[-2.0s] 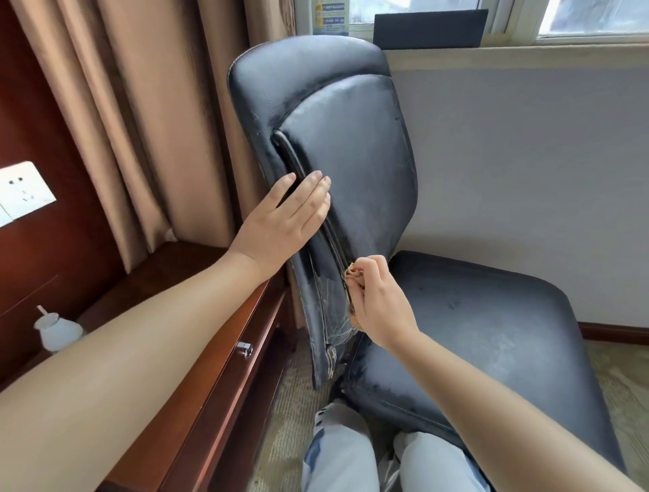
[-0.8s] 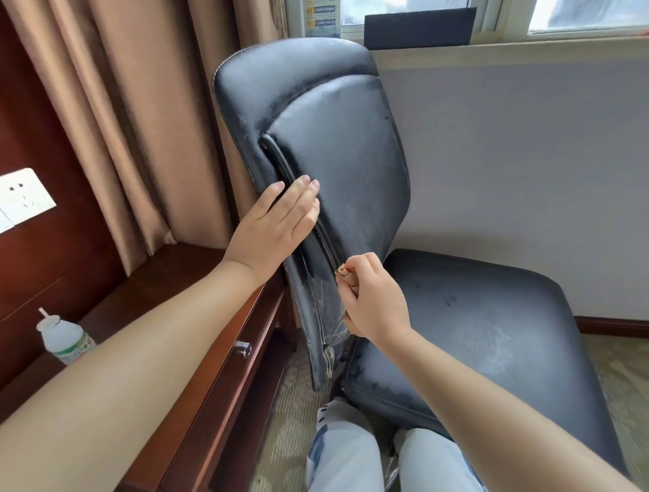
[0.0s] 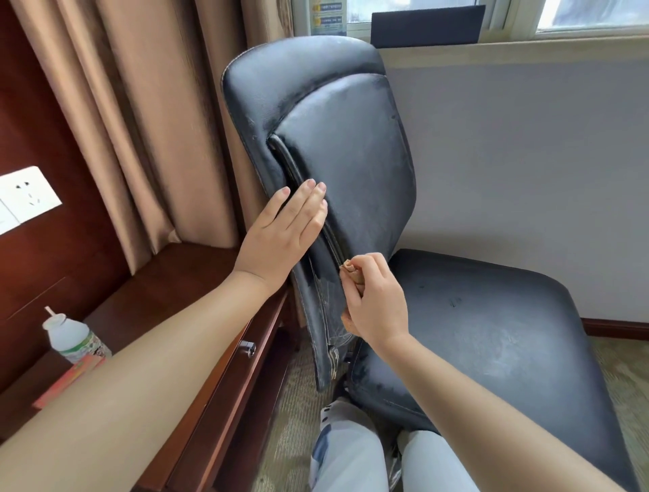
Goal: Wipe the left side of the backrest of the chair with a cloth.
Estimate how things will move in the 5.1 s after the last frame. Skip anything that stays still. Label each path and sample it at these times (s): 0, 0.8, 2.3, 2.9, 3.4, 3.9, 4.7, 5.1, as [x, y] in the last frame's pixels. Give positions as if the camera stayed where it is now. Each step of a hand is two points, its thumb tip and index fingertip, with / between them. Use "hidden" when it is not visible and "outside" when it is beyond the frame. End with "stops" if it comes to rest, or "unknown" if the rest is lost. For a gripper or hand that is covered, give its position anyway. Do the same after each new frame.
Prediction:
small brown cloth: [353, 274] [360, 278] [371, 292] [380, 311] [386, 329] [329, 280] [325, 296] [326, 295]
left hand: [303, 215]/[323, 194] [303, 212]/[326, 192] [320, 232]/[342, 214] [316, 238]/[341, 209] [313, 248]/[338, 215] [297, 235]/[324, 204] [296, 241]/[317, 217] [285, 231]/[308, 210]
right hand: [346, 272]/[349, 271] [350, 272]/[351, 271] [359, 285]/[362, 280] [370, 304]/[370, 302] [375, 322]/[374, 320] [327, 277]/[326, 270] [332, 297]/[326, 279] [338, 301]/[332, 284]

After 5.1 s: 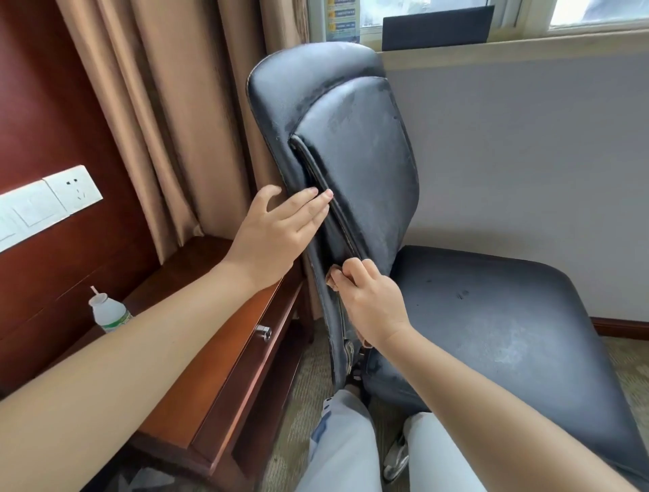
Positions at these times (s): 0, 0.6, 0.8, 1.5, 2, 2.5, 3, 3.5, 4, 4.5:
small brown cloth: [334, 278] [335, 290] [344, 312] [345, 306] [335, 290] [335, 311] [341, 309] [348, 329] [340, 316] [342, 315]
left hand: [296, 216]/[317, 199] [302, 239]/[333, 203] [302, 241]/[335, 207] [330, 255]/[359, 233] [319, 245]/[347, 225] [323, 242]/[344, 227] [333, 269]/[354, 247] [332, 271]/[354, 247] [332, 269]/[350, 246] [322, 261]/[343, 237]
right hand: [345, 284]/[339, 268] [349, 303]/[341, 276] [359, 335]/[350, 308] [352, 311]/[346, 288] [342, 293]/[339, 275] [348, 324]/[341, 308] [350, 303]/[344, 292] [354, 320]/[348, 313] [348, 320]/[342, 300] [353, 315]/[346, 306]

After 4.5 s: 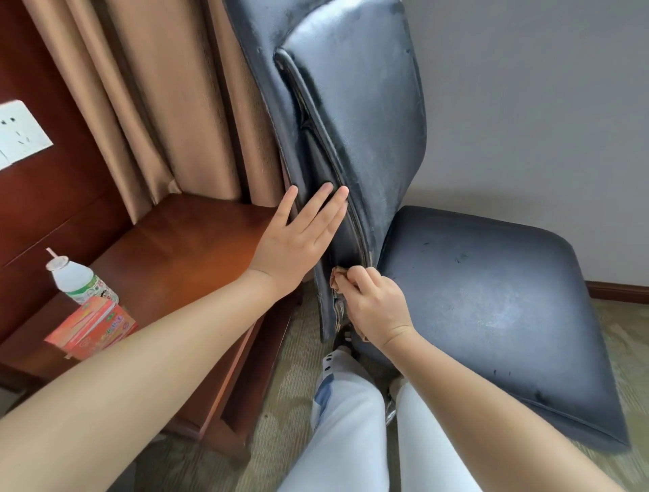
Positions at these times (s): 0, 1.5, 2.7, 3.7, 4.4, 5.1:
small brown cloth: [338, 281] [338, 294] [359, 276] [351, 280] [349, 283] [345, 306]
left hand: [318, 221]/[344, 193] [323, 236]/[352, 203] [325, 238]/[356, 208] [314, 244]/[354, 207] [334, 236]/[359, 211] [340, 240]/[366, 217]
right hand: [350, 281]/[343, 271] [350, 322]/[341, 290] [368, 266]/[384, 238] [366, 256]/[373, 242] [367, 267]/[375, 260] [362, 301]/[360, 297]

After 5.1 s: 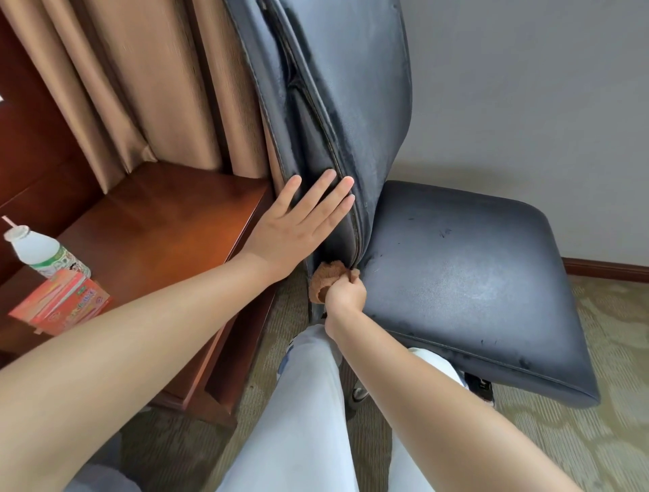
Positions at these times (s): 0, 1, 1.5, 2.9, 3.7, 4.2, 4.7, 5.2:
small brown cloth: [329, 279] [338, 263] [335, 252] [300, 275] [313, 303] [314, 265] stops
left hand: [324, 210]/[351, 186] [314, 211]/[350, 184] [321, 216]/[346, 186] [307, 221]/[330, 198] [294, 218]/[329, 202] [300, 221]/[330, 199] [287, 215]/[322, 190] [281, 218]/[318, 185]
right hand: [346, 275]/[345, 271] [359, 248]/[358, 242] [349, 232]/[357, 217] [312, 258]/[318, 238] [322, 294]/[317, 274] [311, 279]/[308, 258] [322, 296]/[316, 274] [311, 275]/[312, 257]

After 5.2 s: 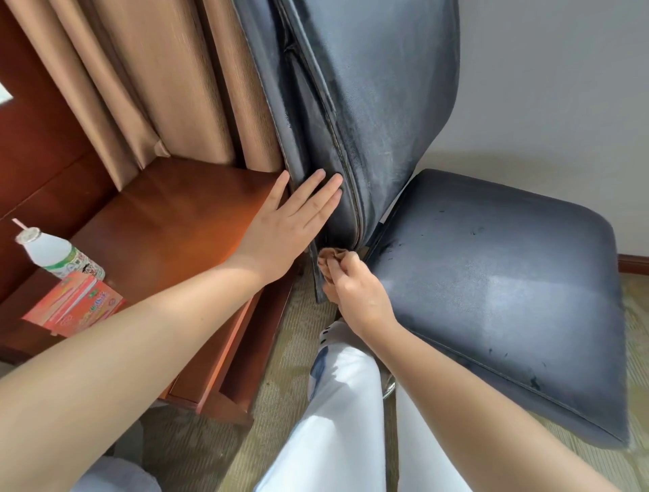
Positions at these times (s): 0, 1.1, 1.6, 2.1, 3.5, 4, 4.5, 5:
small brown cloth: [329, 263] [330, 253] [347, 289] [335, 266] [328, 254] [327, 254] [324, 252] [326, 264]
left hand: [294, 218]/[335, 182] [300, 221]/[337, 193] [326, 248]/[359, 227] [328, 226]/[360, 202] [309, 221]/[338, 193] [304, 216]/[334, 188] [305, 209]/[331, 181] [296, 213]/[333, 197]
right hand: [328, 278]/[328, 259] [335, 273]/[334, 257] [352, 302]/[350, 279] [336, 293]/[335, 275] [331, 295]/[329, 270] [342, 297]/[337, 278] [328, 273]/[331, 259] [337, 286]/[331, 259]

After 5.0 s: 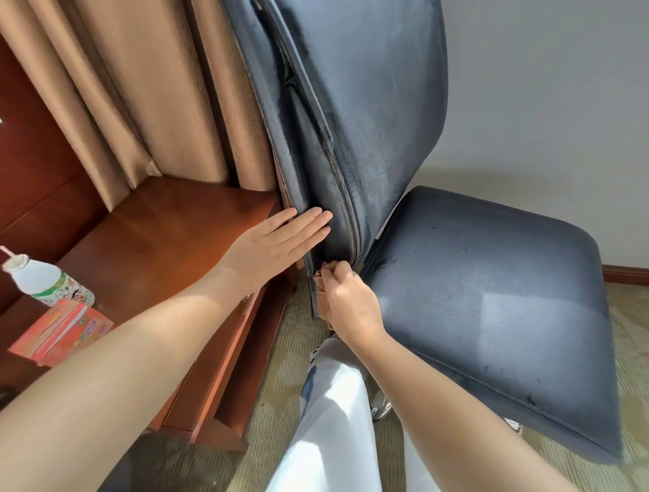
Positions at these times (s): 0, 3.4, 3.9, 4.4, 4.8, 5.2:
small brown cloth: [323, 286] [324, 280] [336, 294] [324, 273] [337, 290] [348, 294]
left hand: [294, 238]/[330, 222] [297, 260]/[327, 236] [295, 255]/[334, 231] [294, 259]/[325, 228] [295, 253]/[320, 221] [293, 260]/[321, 221]
right hand: [335, 308]/[328, 281] [335, 323]/[333, 303] [349, 306]/[343, 288] [328, 299]/[324, 280] [344, 302]/[339, 291] [354, 286]/[349, 269]

